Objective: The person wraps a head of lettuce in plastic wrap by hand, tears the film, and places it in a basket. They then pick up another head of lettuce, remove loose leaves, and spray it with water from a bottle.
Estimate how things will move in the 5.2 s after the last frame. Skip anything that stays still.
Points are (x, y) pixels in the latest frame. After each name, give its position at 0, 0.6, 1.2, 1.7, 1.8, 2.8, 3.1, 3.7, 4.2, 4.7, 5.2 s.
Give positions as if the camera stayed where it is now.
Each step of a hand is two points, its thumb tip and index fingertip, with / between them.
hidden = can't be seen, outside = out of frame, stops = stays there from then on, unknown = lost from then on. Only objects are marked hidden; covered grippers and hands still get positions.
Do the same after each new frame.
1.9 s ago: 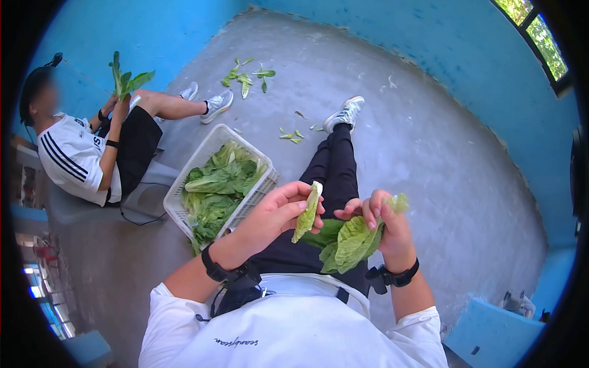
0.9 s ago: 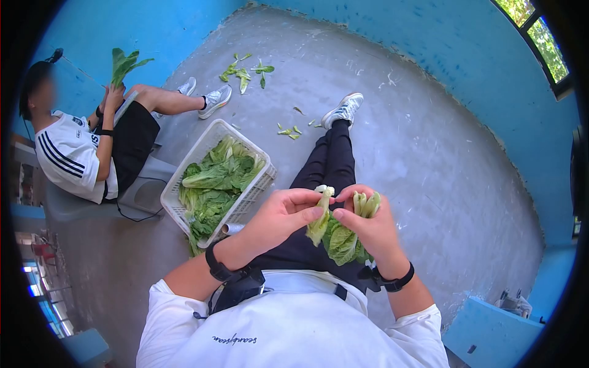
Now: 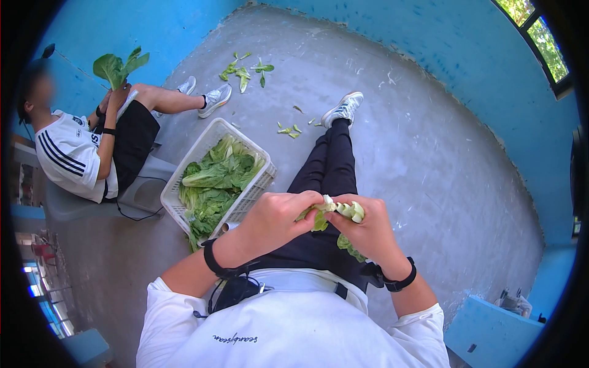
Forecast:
small pale lettuce core: (319, 213) (289, 198) (304, 207) (298, 209) (298, 209) (258, 102) hidden hidden hidden hidden hidden
bunch of green lettuce leaves: (351, 227) (388, 217) (349, 234) (345, 238) (345, 235) (346, 231) (332, 231) (341, 221) (333, 222) (330, 227) (335, 221)
left hand: (313, 214)/(318, 203) (286, 205)/(292, 193) (300, 206)/(306, 192) (295, 218)/(297, 199) (296, 223)/(297, 203) (259, 137)/(246, 115) (327, 219)/(318, 161) (345, 243)/(350, 213) (330, 254)/(340, 230) (339, 251)/(333, 160) (338, 237)/(345, 177)
right hand: (329, 215)/(331, 205) (368, 209)/(368, 203) (374, 192)/(365, 194) (351, 203)/(350, 202) (343, 203)/(342, 199) (337, 213)/(337, 200) (337, 195)/(338, 192) (341, 191)/(350, 189) (355, 187)/(352, 182) (324, 206)/(323, 212) (320, 224)/(325, 218)

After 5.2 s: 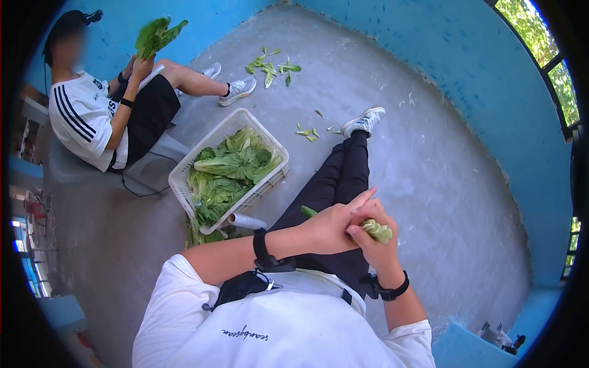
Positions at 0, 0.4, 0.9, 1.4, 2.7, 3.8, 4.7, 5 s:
bunch of green lettuce leaves: (361, 227) (355, 225) (334, 211) (313, 203) (312, 201) (327, 208) (313, 214) (301, 211)
clear plastic water bottle with green label: hidden hidden (381, 280) (381, 280) (380, 274) (375, 209) (355, 214) (343, 216)
white bottle cap: hidden hidden (388, 287) (388, 287) hidden (405, 208) (390, 211) (375, 219)
left hand: (360, 242)/(375, 186) (360, 238)/(365, 222) (348, 218)/(341, 216) (328, 193)/(323, 194) (327, 193)/(328, 188) (346, 226)/(363, 186) (331, 228)/(347, 192) (315, 223)/(333, 193)
right hand: (348, 228)/(352, 223) (348, 235)/(356, 220) (429, 238)/(422, 240) (393, 284)/(394, 283) (389, 276)/(391, 277) (397, 215)/(400, 204) (377, 221)/(397, 212) (386, 233)/(377, 216)

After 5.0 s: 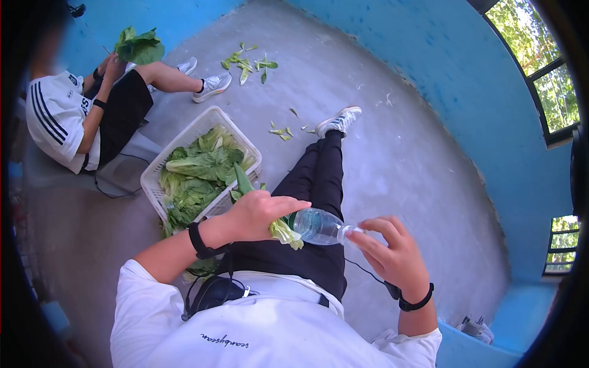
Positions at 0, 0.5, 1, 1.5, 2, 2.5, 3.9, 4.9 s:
bunch of green lettuce leaves: (274, 222) (229, 188) (60, 235) hidden hidden hidden hidden hidden
clear plastic water bottle with green label: (318, 226) (291, 252) outside hidden hidden hidden hidden hidden
white bottle cap: (352, 236) (376, 233) (380, 247) (394, 274) hidden hidden hidden hidden
left hand: (290, 234)/(308, 204) (265, 231)/(290, 210) (258, 340)/outside unknown
right hand: (363, 246)/(353, 231) (376, 242)/(377, 223) (377, 256)/(382, 237) (389, 280)/(396, 264) (386, 290)/(395, 277) (382, 296)/(391, 284) (383, 297)/(390, 285) (380, 296)/(387, 284)

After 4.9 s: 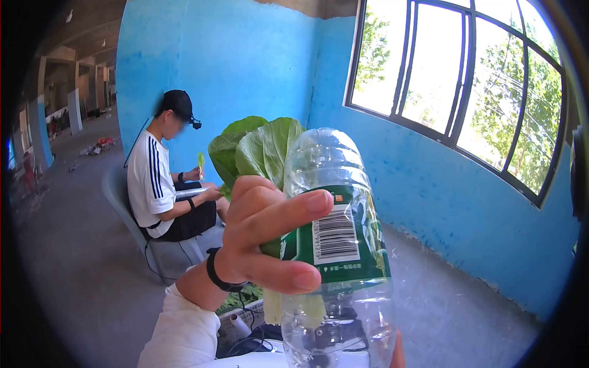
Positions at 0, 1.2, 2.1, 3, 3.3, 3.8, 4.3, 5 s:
bunch of green lettuce leaves: (260, 170) (244, 159) (254, 174) (299, 275) (298, 284) (294, 288) (290, 289) (293, 293)
clear plastic water bottle with green label: (336, 256) (330, 249) (327, 255) (326, 279) (324, 288) (320, 290) (317, 292) (324, 293)
white bottle cap: hidden hidden hidden (359, 296) (346, 289) (337, 288) (337, 299) (342, 293)
left hand: (325, 259)/(343, 262) (314, 254)/(331, 257) (309, 253)/(324, 254) (311, 288)/(323, 265) (309, 294)/(320, 276) (304, 296)/(313, 280) (303, 296)/(312, 283) (305, 297)/(316, 286)
right hand: (376, 333)/(378, 320) (375, 334)/(377, 321) (375, 332)/(376, 320) (357, 304)/(359, 291) (345, 296)/(346, 283) (339, 294)/(338, 284) (336, 298)/(342, 301) (338, 297)/(344, 294)

